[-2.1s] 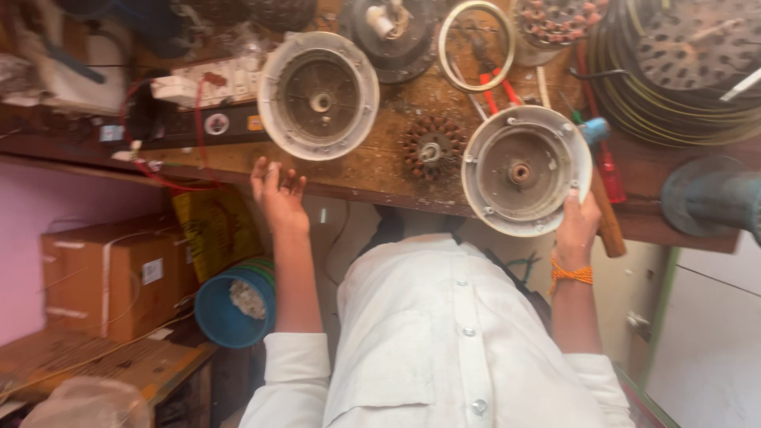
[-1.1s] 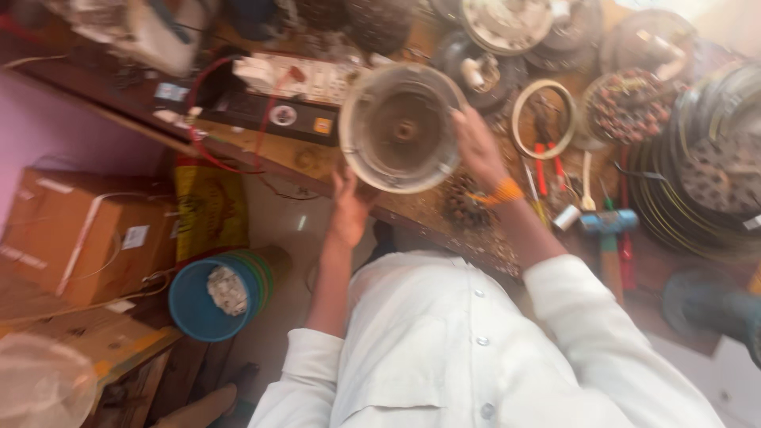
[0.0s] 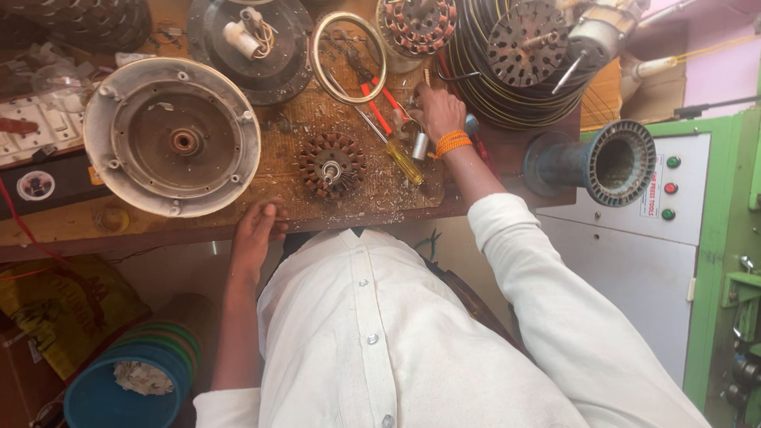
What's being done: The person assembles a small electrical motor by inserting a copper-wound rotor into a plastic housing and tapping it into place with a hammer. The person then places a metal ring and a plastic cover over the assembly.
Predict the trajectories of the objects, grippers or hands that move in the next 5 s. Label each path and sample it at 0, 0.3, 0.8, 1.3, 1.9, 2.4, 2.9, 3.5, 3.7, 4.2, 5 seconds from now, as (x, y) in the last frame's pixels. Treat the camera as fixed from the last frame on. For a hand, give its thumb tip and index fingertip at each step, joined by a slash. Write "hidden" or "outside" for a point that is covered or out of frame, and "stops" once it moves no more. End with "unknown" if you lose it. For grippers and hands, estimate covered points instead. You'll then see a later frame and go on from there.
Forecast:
silver capacitor with wires: (420, 146) (420, 146) (420, 146) (420, 146) (420, 146) (420, 146) (434, 137) (290, 120) (209, 111) stops
small metal ring clamp: hidden hidden hidden hidden hidden hidden hidden hidden hidden (437, 109) (219, 170)
small metal bolt and nuts: hidden (419, 102) (424, 100) (216, 102) (181, 120) stops
left hand: (272, 207)/(281, 203) (227, 222)/(256, 220) (192, 240)/(232, 224) (163, 260)/(200, 238) (173, 242)/(210, 230) (280, 216)/(288, 218) (276, 230)/(286, 234) (271, 249)/(275, 249) (275, 260)/(270, 254) (269, 255)/(266, 251) (265, 258)/(260, 254)
right hand: (410, 112)/(422, 96) (419, 109)/(424, 100) (426, 97)/(419, 93) (213, 89)/(208, 86) (434, 98)/(422, 95) (459, 119)/(458, 109) (458, 112)/(463, 84) (342, 98)/(338, 73) (394, 80)/(389, 67) (442, 121)/(442, 96) (344, 97)/(338, 86)

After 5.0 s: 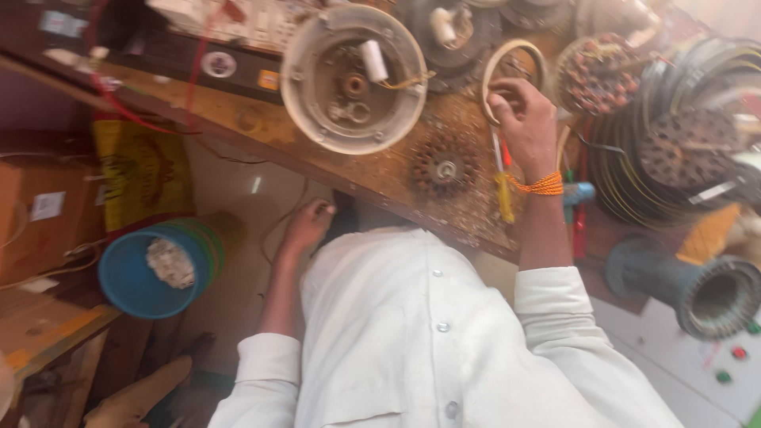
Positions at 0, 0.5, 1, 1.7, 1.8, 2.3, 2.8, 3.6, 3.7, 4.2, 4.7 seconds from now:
copper-wound rotor with shaft: (444, 168) (444, 168) (444, 168) (444, 168) (444, 168) (444, 168) (444, 168) (444, 168) (444, 168) (447, 161) (441, 185)
left hand: (330, 208)/(326, 204) (330, 209)/(333, 209) (307, 215)/(315, 227) (291, 207)/(306, 222) (290, 207)/(307, 221) (294, 204)/(311, 219) (286, 205)/(308, 217) (308, 215)/(313, 223) (334, 215)/(335, 213) (463, 161)/(457, 158) (431, 129)/(448, 145)
right hand: (492, 99)/(491, 88) (569, 185)/(573, 176) (555, 180)/(555, 166) (546, 180)/(554, 169) (547, 179)/(554, 170) (539, 156)/(546, 145) (515, 144)/(520, 140) (509, 173)/(502, 165) (507, 194)/(500, 187) (519, 216)/(512, 209) (529, 214)/(519, 208)

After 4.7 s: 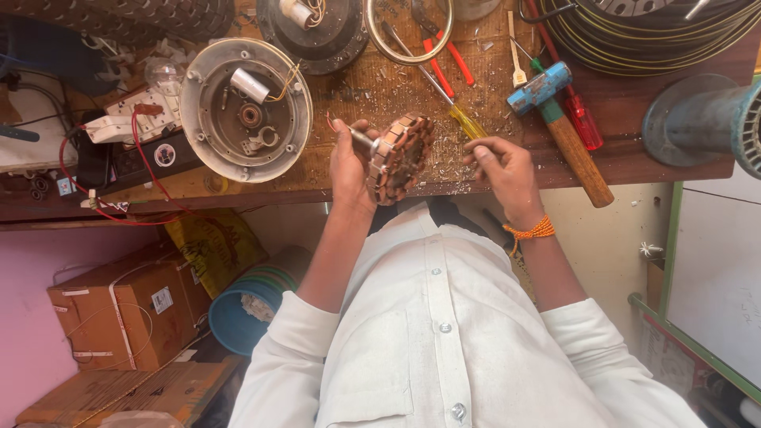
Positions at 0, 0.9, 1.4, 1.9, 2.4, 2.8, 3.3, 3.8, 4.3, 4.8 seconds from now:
copper-wound rotor with shaft: (398, 158) (335, 154) (342, 144) (350, 160) (370, 135) (380, 143) (372, 153) (374, 149) (364, 137) (394, 121)
left hand: (334, 124)/(364, 126) (270, 132)/(297, 132) (246, 141)/(278, 138) (223, 182)/(261, 170) (327, 152)/(342, 133) (345, 154)/(355, 141) (344, 159)/(356, 143) (347, 158)/(360, 138) (282, 140)/(320, 134) (288, 110)/(318, 104)
right hand: (478, 151)/(467, 149) (520, 147)/(523, 145) (391, 154)/(380, 130) (359, 146)/(356, 141) (376, 156)/(366, 137) (373, 179)/(364, 162) (372, 176)/(359, 153) (372, 154)/(372, 138) (669, 130)/(673, 19) (453, 143)/(430, 72)

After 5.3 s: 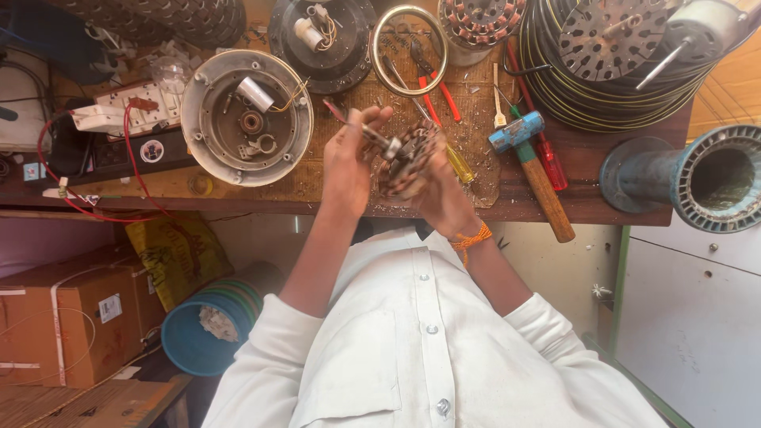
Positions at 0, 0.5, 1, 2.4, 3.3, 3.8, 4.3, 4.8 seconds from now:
copper-wound rotor with shaft: (410, 158) (420, 158) (447, 159) (434, 181) (427, 167) (441, 172) (440, 173) (462, 180)
left hand: (352, 119)/(371, 112) (324, 156)/(342, 150) (252, 156)/(293, 133) (370, 187)/(366, 150) (312, 165)/(322, 167) (274, 182)/(280, 180) (219, 168)/(210, 155) (231, 173)/(222, 160)
right hand: (441, 157)/(416, 126) (469, 141)/(401, 144) (490, 152)/(426, 148) (452, 235)/(470, 123) (492, 158)/(421, 149) (489, 163)/(425, 155) (491, 165)/(427, 160) (515, 177)/(451, 165)

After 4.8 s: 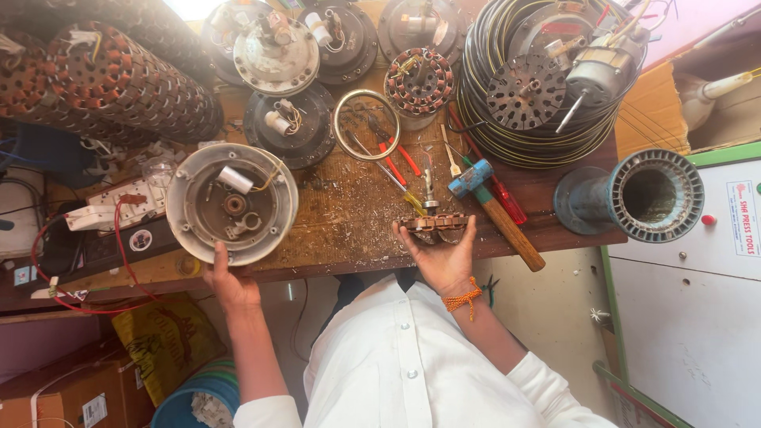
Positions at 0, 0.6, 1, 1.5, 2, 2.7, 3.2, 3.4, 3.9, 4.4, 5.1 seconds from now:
round grey motor housing with centre bearing: (232, 203) (321, 227) (315, 231) (316, 235) (316, 235) (316, 235) (316, 235) (316, 235) (316, 235) (305, 234) (305, 238)
copper-wound rotor with shaft: (435, 224) (445, 224) (428, 230) (368, 237) (244, 209) (212, 202) stops
silver capacitor with wires: (235, 180) (235, 180) (235, 180) (235, 180) (235, 180) (235, 180) (304, 233) (276, 243) (214, 280) stops
shiny metal ring: (366, 124) (366, 124) (366, 124) (366, 124) (366, 124) (366, 124) (366, 124) (366, 124) (356, 122) (316, 226) (307, 237)
left hand: (224, 246)/(215, 236) (299, 264)/(292, 248) (296, 262)/(287, 256) (333, 251)/(328, 224) (227, 205)/(221, 197) (217, 225)/(182, 214) (237, 298)/(213, 297) (248, 288)/(226, 286) (286, 281)/(289, 276) (284, 272)/(286, 271) (296, 277)/(283, 275)
right hand: (476, 214)/(421, 212) (477, 215)/(427, 211) (466, 214)/(418, 214) (401, 208)/(350, 207) (366, 207)/(349, 197) (408, 212)/(403, 206) (347, 246)/(351, 238) (291, 274)/(274, 260) (338, 163)/(338, 149) (328, 271)/(305, 264) (326, 280)/(312, 277)

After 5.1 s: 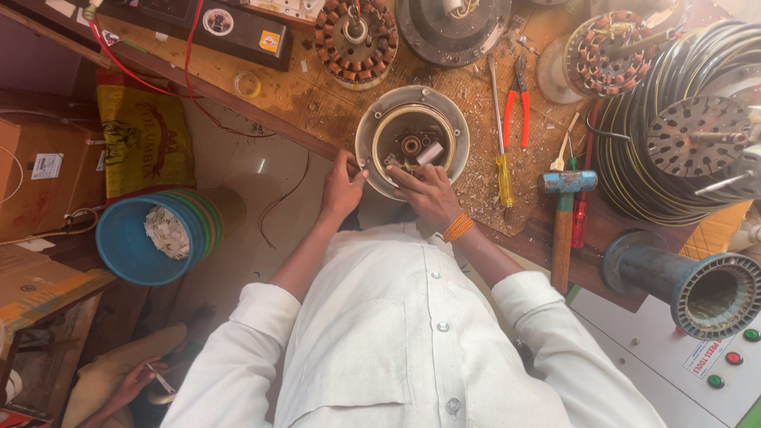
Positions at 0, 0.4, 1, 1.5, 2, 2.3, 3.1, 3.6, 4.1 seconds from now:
round grey motor housing with centre bearing: (411, 143) (422, 141) (423, 139) (426, 143) (423, 138) (416, 144) (366, 167) (417, 148) (430, 138)
round white ribbed motor cover: hidden hidden hidden hidden hidden (419, 142) (510, 132) (690, 231) (516, 109)
shiny metal ring: (413, 143) (426, 143) stops
left hand: (366, 170)/(355, 160) (385, 162)/(371, 165) (396, 150)/(379, 161) (395, 147)/(378, 156) (396, 151)/(367, 124) (387, 153)/(361, 129) (331, 195)/(323, 172) (381, 172)/(369, 148) (373, 147)/(380, 136)
right hand: (404, 196)/(394, 185) (453, 144)/(469, 127) (459, 145)/(472, 118) (457, 147)/(471, 122) (472, 150)/(476, 148) (473, 151)/(465, 151) (541, 162)/(549, 146) (714, 287)/(723, 268) (528, 167)/(551, 141)

